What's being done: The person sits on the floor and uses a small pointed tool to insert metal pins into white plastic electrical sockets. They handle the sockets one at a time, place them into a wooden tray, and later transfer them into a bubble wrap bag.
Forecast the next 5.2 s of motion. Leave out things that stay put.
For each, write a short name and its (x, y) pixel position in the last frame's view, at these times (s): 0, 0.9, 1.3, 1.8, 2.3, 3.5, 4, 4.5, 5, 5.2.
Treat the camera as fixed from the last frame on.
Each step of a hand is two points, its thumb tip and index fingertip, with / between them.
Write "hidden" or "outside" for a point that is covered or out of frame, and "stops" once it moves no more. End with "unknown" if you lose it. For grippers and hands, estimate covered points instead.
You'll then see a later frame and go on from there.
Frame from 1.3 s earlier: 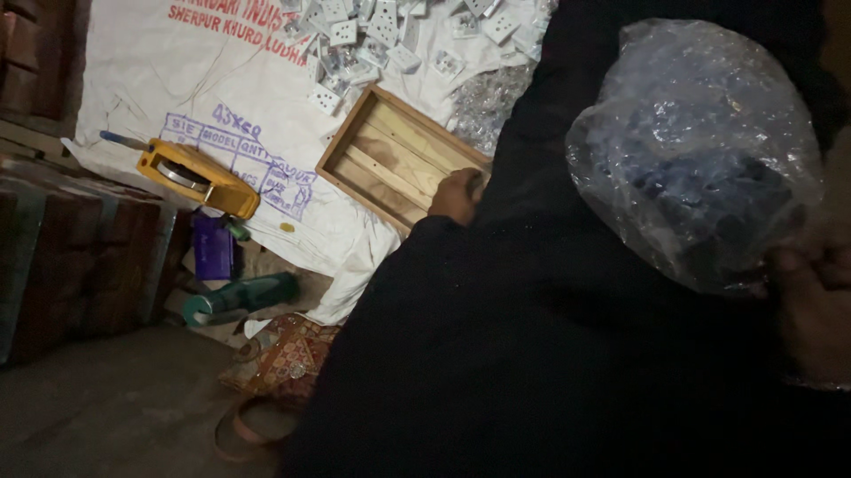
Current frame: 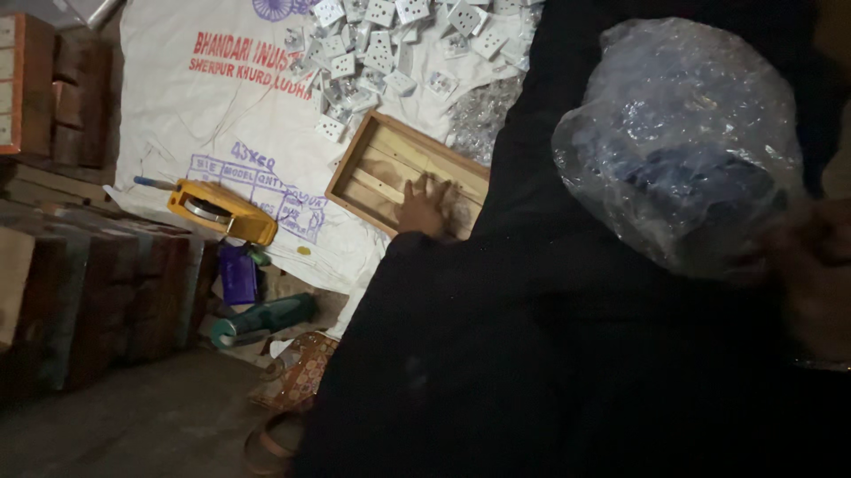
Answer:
large clear plastic bag: (681, 149) (671, 147) (666, 148) (661, 150) (658, 155) (721, 140) (689, 167) (687, 155) (674, 155) (667, 160)
left hand: (451, 202)/(452, 177) (473, 239)/(471, 225) (472, 240)/(460, 233) (468, 238)/(457, 237) (441, 205)/(435, 207) (754, 256)/(791, 237) (464, 224)/(450, 198) (465, 253)/(455, 242) (500, 214)/(491, 185) (482, 228)/(492, 183)
right hand: (774, 230)/(770, 232) (767, 228)/(769, 217) (752, 237)/(756, 223) (746, 234)/(752, 223) (723, 247)/(735, 229) (795, 262)/(804, 243) (778, 256)/(786, 239) (770, 247)/(776, 231) (775, 255)/(779, 238) (756, 254)/(753, 235)

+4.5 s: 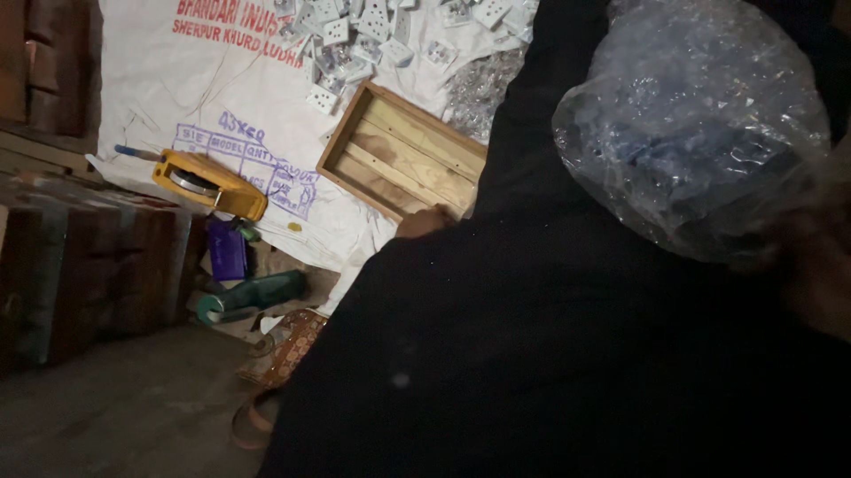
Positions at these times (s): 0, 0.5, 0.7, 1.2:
large clear plastic bag: (694, 126) (681, 126) (674, 130) (666, 133)
left hand: (458, 227)/(449, 216) (496, 187)/(488, 156) (477, 200)/(489, 152) (503, 253)/(530, 228)
right hand: (773, 223)/(781, 207) (777, 232)/(783, 215) (759, 230)/(757, 211) (743, 231)/(753, 214)

